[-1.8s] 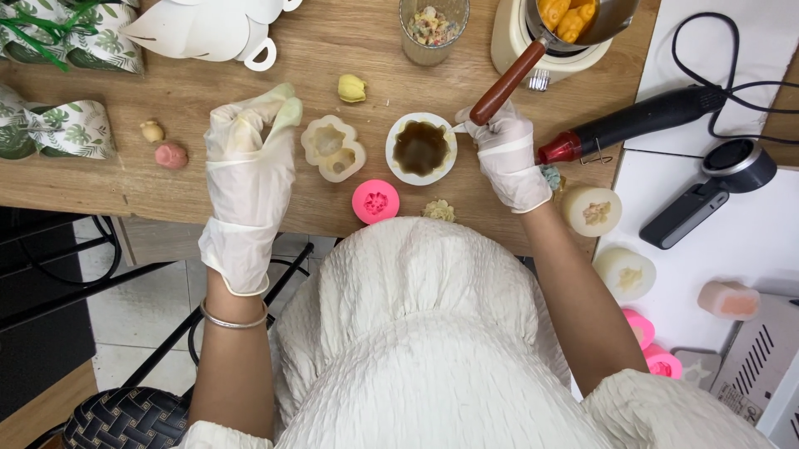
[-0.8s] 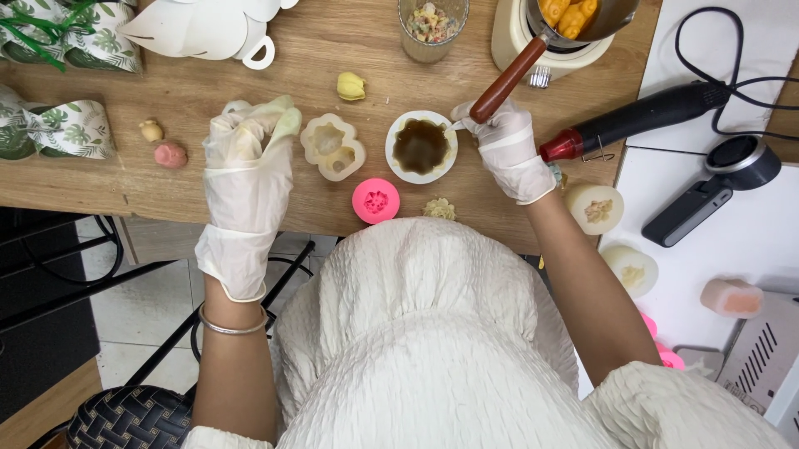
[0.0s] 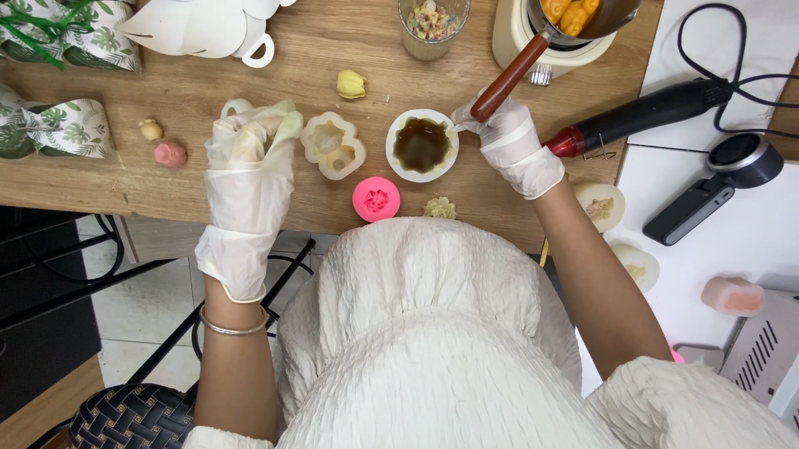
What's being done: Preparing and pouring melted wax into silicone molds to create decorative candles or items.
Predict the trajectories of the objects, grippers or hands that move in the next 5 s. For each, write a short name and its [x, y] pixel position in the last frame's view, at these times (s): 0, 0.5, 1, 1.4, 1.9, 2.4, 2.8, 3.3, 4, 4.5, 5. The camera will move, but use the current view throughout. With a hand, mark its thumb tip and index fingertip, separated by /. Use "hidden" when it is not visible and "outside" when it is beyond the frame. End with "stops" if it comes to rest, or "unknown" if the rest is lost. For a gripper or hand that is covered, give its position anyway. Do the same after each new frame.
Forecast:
small white scraper: [458, 127] [456, 128] [461, 132] [461, 136] [465, 142] [477, 150] [486, 155] [490, 156] [484, 175] [482, 165] [474, 168]
left hand: [294, 125]/[293, 122] [299, 125]/[297, 121] [333, 128]/[331, 122] [342, 133]/[337, 115] [364, 133]/[360, 129] [412, 150]/[415, 128] [435, 163]/[436, 140] [466, 184]/[460, 151] [474, 232]/[459, 210] [473, 226]/[462, 186] [471, 220]/[460, 185]
right hand: [463, 123]/[458, 118] [460, 123]/[456, 118] [467, 130]/[456, 122] [465, 137]/[458, 126] [477, 137]/[473, 130] [485, 148]/[479, 141] [490, 152]/[487, 145] [501, 151]/[498, 150] [492, 181]/[493, 169] [489, 174]/[492, 163] [481, 177]/[477, 165]

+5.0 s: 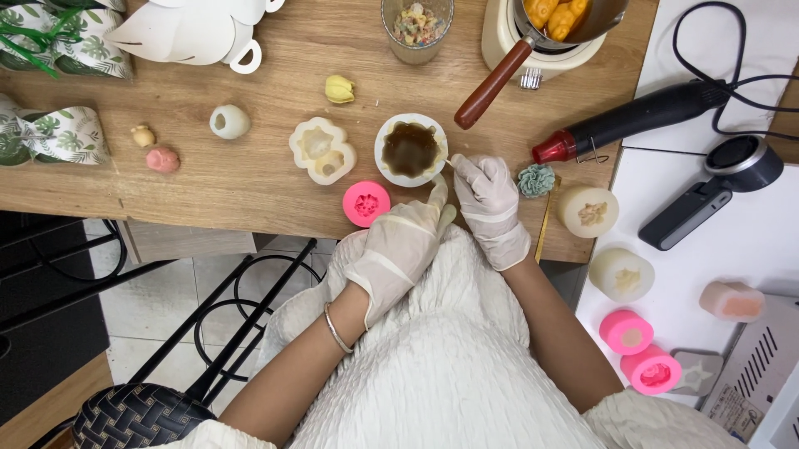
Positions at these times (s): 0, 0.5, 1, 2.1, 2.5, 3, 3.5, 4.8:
small white scraper: [449, 163] [440, 156] [430, 153] [437, 140] [438, 138] [449, 138] [449, 151] [450, 158]
left hand: [452, 214]/[437, 181] [448, 214]/[431, 178] [446, 214]/[426, 174] [450, 222]/[424, 184] [446, 226]/[423, 184] [447, 227]/[417, 182] stops
right hand: [457, 172]/[453, 159] [449, 164]/[447, 153] [438, 163]/[440, 152] [440, 151]/[444, 143] [440, 153]/[440, 143] [447, 147]/[451, 143] [454, 156]/[460, 148] [453, 164]/[455, 154]

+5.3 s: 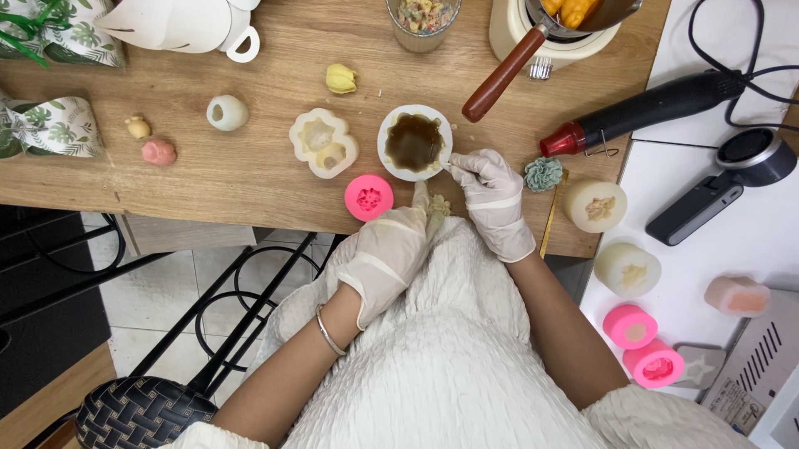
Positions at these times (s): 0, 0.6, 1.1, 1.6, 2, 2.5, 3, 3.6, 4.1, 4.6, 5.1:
left hand: [438, 222]/[416, 179] [441, 222]/[417, 180] [435, 220]/[418, 178] [438, 218]/[411, 178] [438, 220]/[413, 180] [440, 218]/[414, 177] [438, 217]/[413, 190] [432, 212]/[406, 187] [428, 202]/[392, 167] stops

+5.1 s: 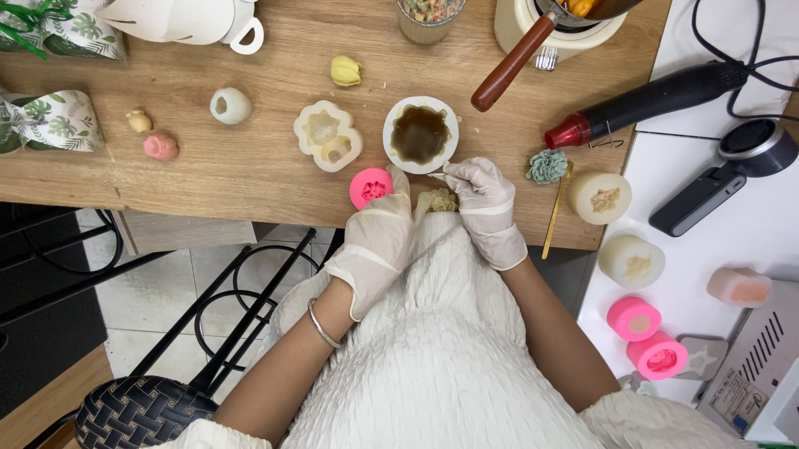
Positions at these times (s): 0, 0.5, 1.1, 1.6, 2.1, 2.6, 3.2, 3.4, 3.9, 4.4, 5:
small white scraper: [437, 176] [463, 142] [462, 116] [444, 139] [428, 161] [435, 158] [427, 174] [443, 170] [429, 180] [435, 188] [427, 120]
left hand: [427, 200]/[388, 165] [436, 203]/[420, 180] [421, 204]/[406, 189] [410, 219]/[419, 191] [412, 221]/[417, 197] [412, 226]/[421, 199] [408, 223]/[430, 197] [404, 222]/[429, 199] [415, 221]/[431, 200] [444, 238]/[429, 198] [434, 175]/[405, 97]
right hand: [450, 178]/[449, 170] [471, 149]/[471, 136] [464, 114]/[466, 101] [454, 141]/[456, 137] [435, 170]/[434, 165] [439, 164]/[438, 156] [432, 178]/[435, 175] [446, 179]/[451, 171] [434, 182]/[436, 180] [441, 197]/[440, 191] [433, 120]/[428, 107]

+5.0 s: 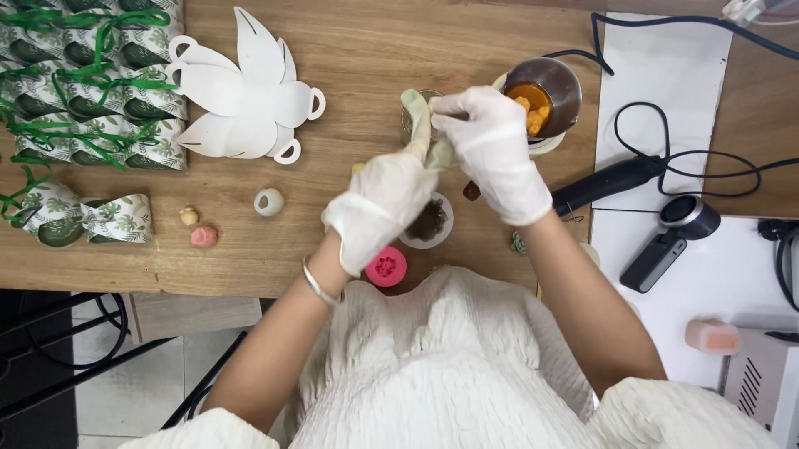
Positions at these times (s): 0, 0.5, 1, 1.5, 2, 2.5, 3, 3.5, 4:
small white scraper: [431, 115] [436, 98] [502, 183] [478, 196] [491, 203] [480, 185] [469, 167] [451, 137] [447, 137]
left hand: [441, 162]/[410, 97] [398, 134]/[409, 70] [437, 217]/[436, 193] [468, 230]/[472, 205] [484, 231]/[475, 197] [437, 70]/[430, 16] [411, 144]/[409, 133] [407, 148]/[411, 124] [410, 145]/[416, 128]
right hand: [436, 115]/[431, 104] [453, 109]/[450, 102] [503, 186]/[508, 179] [483, 204]/[484, 194] [497, 207]/[492, 199] [476, 28]/[476, 33] [474, 175]/[477, 164] [453, 142]/[457, 134] [448, 141]/[450, 136]

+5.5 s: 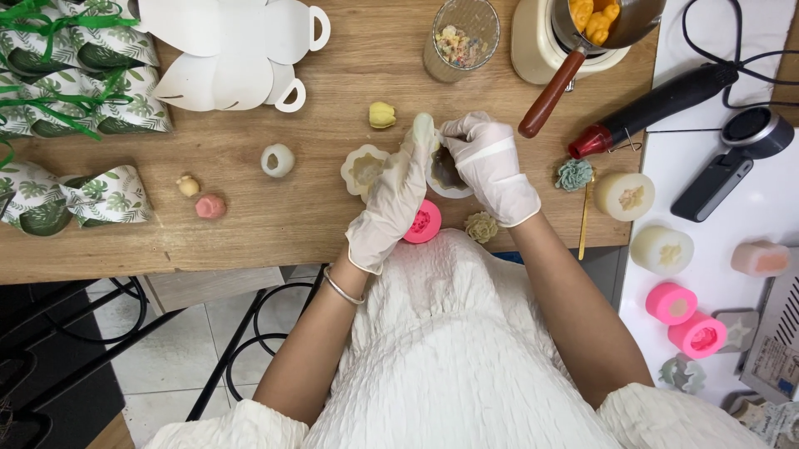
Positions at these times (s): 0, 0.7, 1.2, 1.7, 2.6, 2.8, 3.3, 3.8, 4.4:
small white scraper: [439, 137] [436, 147] [438, 147] [433, 151] [432, 163] [429, 163] [426, 168] [422, 173] [437, 163]
left hand: [423, 149]/[424, 118] [420, 161]/[421, 122] [421, 174]/[423, 135] [416, 159]/[417, 129] [388, 148]/[399, 134] [378, 148]/[393, 139] [375, 157]/[379, 136] [373, 160]/[385, 147] [370, 163]/[389, 153]
right hand: [447, 139]/[445, 133] [444, 148]/[442, 142] [448, 151]/[443, 145] [444, 157]/[438, 148] [442, 170]/[434, 158] [439, 169]/[431, 159] [435, 172]/[432, 164] [429, 175]/[428, 170] [447, 171]/[445, 162]

